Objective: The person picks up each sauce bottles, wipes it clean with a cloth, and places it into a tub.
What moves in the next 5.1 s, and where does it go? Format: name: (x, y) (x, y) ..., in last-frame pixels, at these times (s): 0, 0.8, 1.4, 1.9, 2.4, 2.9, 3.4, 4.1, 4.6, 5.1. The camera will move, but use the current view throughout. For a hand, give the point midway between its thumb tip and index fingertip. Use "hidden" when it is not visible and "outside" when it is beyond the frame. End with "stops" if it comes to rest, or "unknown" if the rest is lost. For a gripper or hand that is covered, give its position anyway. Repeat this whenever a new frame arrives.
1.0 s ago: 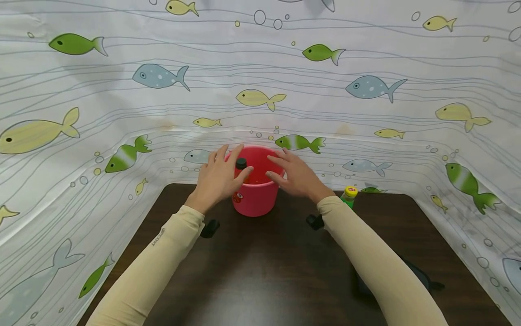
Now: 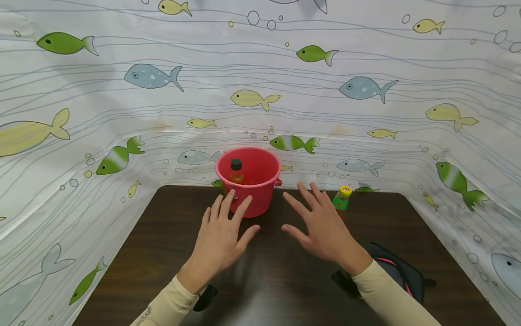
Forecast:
left hand: (247, 214) (256, 236) (267, 237) (283, 236) (306, 248) (330, 252) (339, 209) (346, 190) (344, 197) (345, 197)
right hand: (279, 213) (297, 238) (313, 245) (338, 255) (357, 266) (364, 268) (367, 265) stops

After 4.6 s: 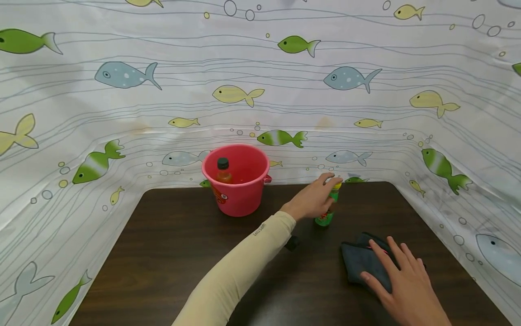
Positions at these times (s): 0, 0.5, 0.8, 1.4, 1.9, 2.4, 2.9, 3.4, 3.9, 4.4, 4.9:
green-labelled sauce bottle with yellow cap: (328, 206) (328, 206) (326, 206) (317, 203) (288, 222) (263, 233) (254, 242) stops
left hand: (334, 190) (335, 191) (332, 189) (324, 180) (296, 200) (269, 213) (257, 223) (259, 226) stops
right hand: (361, 259) (360, 258) (360, 258) (357, 256) (353, 256) (350, 257) (349, 256) (347, 254) (344, 267) (346, 271) (354, 257)

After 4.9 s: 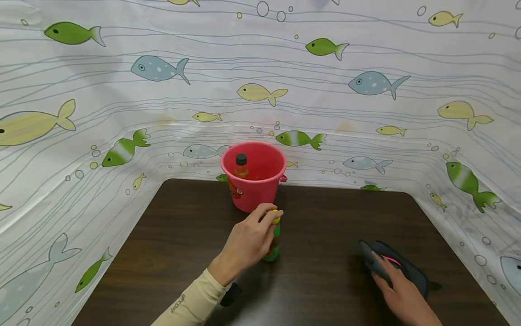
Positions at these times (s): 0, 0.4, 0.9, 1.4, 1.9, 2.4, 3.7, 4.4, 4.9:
dark grey cloth with pink trim: (392, 272) (388, 265) (385, 258) (342, 243) (291, 238) (284, 238) (284, 255) (283, 257) (286, 242)
right hand: (367, 264) (391, 250) (392, 244) (346, 229) (285, 220) (274, 217) (273, 237) (274, 235) (279, 225)

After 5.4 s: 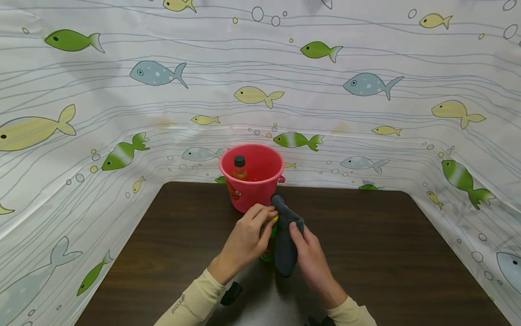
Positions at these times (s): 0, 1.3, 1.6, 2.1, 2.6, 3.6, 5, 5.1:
dark grey cloth with pink trim: (286, 236) (281, 243) (281, 253) (282, 257) (282, 257) (290, 231) (283, 237) (282, 238)
right hand: (281, 221) (271, 228) (271, 231) (272, 240) (273, 239) (288, 212) (281, 221) (279, 222)

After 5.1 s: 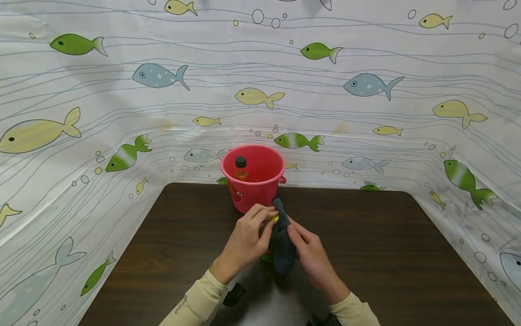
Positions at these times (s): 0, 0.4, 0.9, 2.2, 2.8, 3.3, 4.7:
dark grey cloth with pink trim: (282, 238) (281, 243) (282, 252) (284, 247) (289, 233) (290, 234) (283, 247)
right hand: (279, 222) (274, 230) (274, 238) (279, 234) (289, 223) (290, 224) (275, 238)

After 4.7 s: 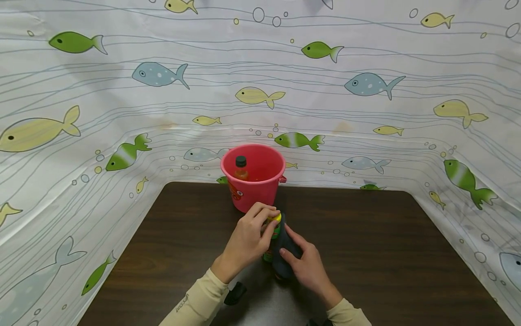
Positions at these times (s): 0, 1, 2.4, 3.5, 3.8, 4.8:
dark grey cloth with pink trim: (283, 246) (286, 254) (293, 233) (284, 246) (286, 254) (286, 254)
right hand: (276, 238) (277, 244) (292, 223) (275, 235) (276, 243) (278, 238)

